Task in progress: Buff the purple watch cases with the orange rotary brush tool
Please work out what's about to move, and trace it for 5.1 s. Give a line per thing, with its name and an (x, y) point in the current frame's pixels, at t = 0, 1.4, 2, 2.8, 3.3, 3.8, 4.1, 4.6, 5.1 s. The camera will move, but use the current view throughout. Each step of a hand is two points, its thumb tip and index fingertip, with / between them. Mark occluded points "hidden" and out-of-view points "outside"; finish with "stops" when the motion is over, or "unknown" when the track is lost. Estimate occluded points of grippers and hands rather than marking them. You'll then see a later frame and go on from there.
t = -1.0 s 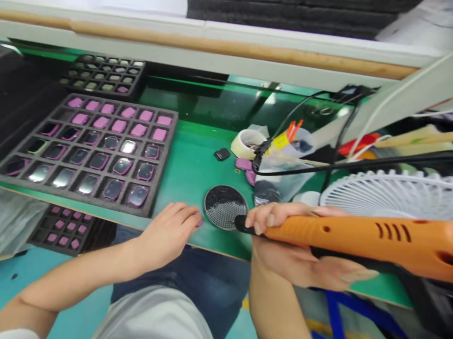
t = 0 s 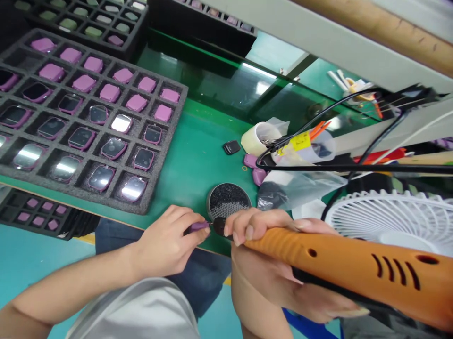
orange rotary tool: (343, 266) (378, 251) (355, 242) (372, 276) (347, 272) (327, 276) (328, 274) (380, 268) (372, 268)
left hand: (199, 237)/(209, 231) (198, 240)/(209, 232) (198, 243)/(209, 235) (205, 245)/(208, 236) (205, 245)/(208, 236) (206, 245)/(207, 236) (205, 245)/(207, 236) (204, 244)/(204, 232) (201, 238)/(205, 234)
right hand: (429, 334)/(301, 227) (378, 278)/(355, 213) (358, 272)/(325, 213) outside/(348, 236) outside/(321, 232) (351, 332)/(307, 238) (339, 318)/(297, 234) (401, 318)/(338, 233) (400, 318)/(331, 234)

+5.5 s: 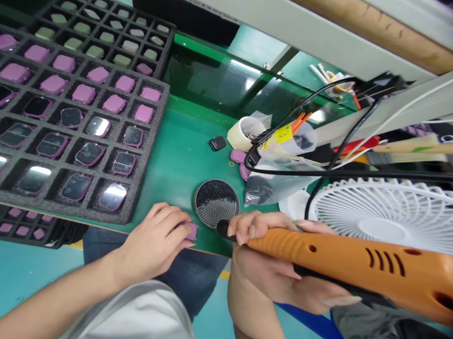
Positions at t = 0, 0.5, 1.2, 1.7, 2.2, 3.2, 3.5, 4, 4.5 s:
orange rotary tool: (343, 260) (344, 266) (364, 294) (324, 267) (301, 270) (349, 259) (369, 284) (331, 276) (316, 272)
left hand: (190, 237)/(193, 231) (190, 237)/(192, 231) (193, 243)/(197, 232) (192, 241)/(197, 234) (192, 239)/(197, 234) (188, 248)/(195, 236) (191, 248)/(197, 239) (196, 252)/(199, 239) (196, 251)/(198, 239)

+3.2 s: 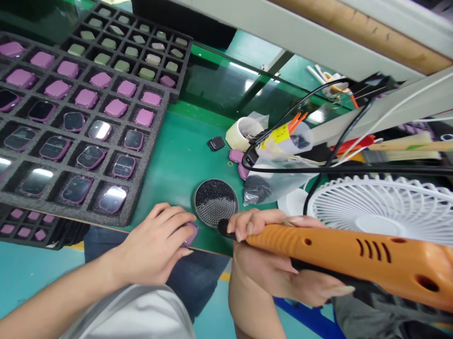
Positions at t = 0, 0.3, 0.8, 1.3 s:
orange rotary tool: (340, 252) (356, 273) (319, 266) (306, 263)
right hand: (375, 295)/(295, 222) (387, 309)/(312, 229) (335, 306)/(277, 229) (319, 302)/(268, 230)

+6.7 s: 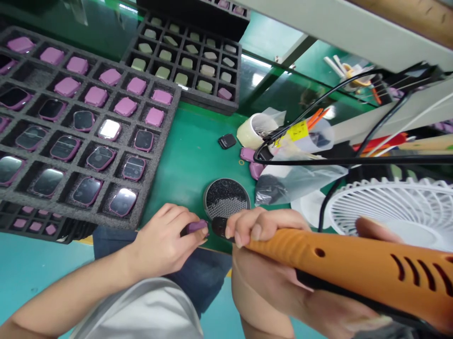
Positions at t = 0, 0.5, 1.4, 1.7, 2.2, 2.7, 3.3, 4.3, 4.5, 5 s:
orange rotary tool: (354, 266) (342, 255) (320, 264) (320, 257) (365, 229) (369, 237) (357, 272) (350, 279) (393, 254) (355, 229)
left hand: (201, 238)/(204, 231) (200, 237)/(204, 231) (202, 236)/(204, 231) (204, 237)/(204, 231) (190, 236)/(207, 229) (193, 239)/(208, 231) (205, 244)/(205, 233) (206, 245)/(205, 232) (202, 246)/(205, 234) (195, 240)/(201, 238)
right hand: (389, 312)/(295, 231) (365, 298)/(262, 228) (320, 306)/(262, 229) (359, 319)/(278, 218) (367, 248)/(336, 201) (395, 273)/(345, 208) outside/(328, 226) outside/(321, 236) (414, 290)/(353, 219) (365, 253)/(320, 203)

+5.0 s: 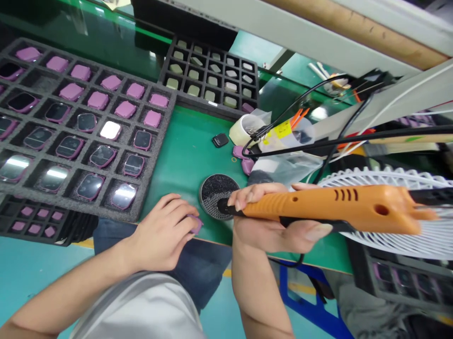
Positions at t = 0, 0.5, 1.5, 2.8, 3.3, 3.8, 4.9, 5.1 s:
orange rotary tool: (322, 205) (346, 234) (313, 233) (333, 209) (320, 205) (348, 227) (300, 233) (299, 230)
purple watch case: (196, 226) (193, 219) (194, 219) (192, 214) (195, 214) stops
left hand: (193, 231)/(198, 230) (199, 232)/(204, 225) (198, 230)/(203, 227) (200, 231)/(200, 218) (198, 230)/(202, 222) stops
right hand: (329, 223)/(296, 187) (384, 270)/(317, 202) (363, 280)/(288, 202) (341, 227)/(297, 186) (326, 223)/(288, 184) (384, 260)/(312, 198) (332, 275)/(267, 206) (292, 250)/(266, 201)

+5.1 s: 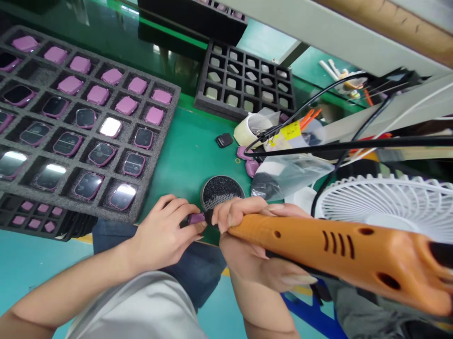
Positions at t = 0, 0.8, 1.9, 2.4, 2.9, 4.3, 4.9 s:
orange rotary tool: (311, 245) (317, 237) (319, 204) (313, 203) (368, 238) (288, 220) (288, 223)
purple watch case: (196, 218) (36, 67) (22, 65) stops
purple watch case: (70, 85) (70, 85) (83, 94) (185, 218) (187, 217) stops
left hand: (199, 231)/(203, 225) (41, 82)/(46, 52) (100, 103)/(89, 89) (182, 229)/(194, 221) (193, 227)/(200, 223) stops
right hand: (302, 267)/(274, 210) (359, 283)/(304, 210) (316, 213)/(341, 191) (314, 216)/(310, 185) (404, 298)/(276, 216) (303, 264)/(252, 197) (298, 262)/(236, 208)

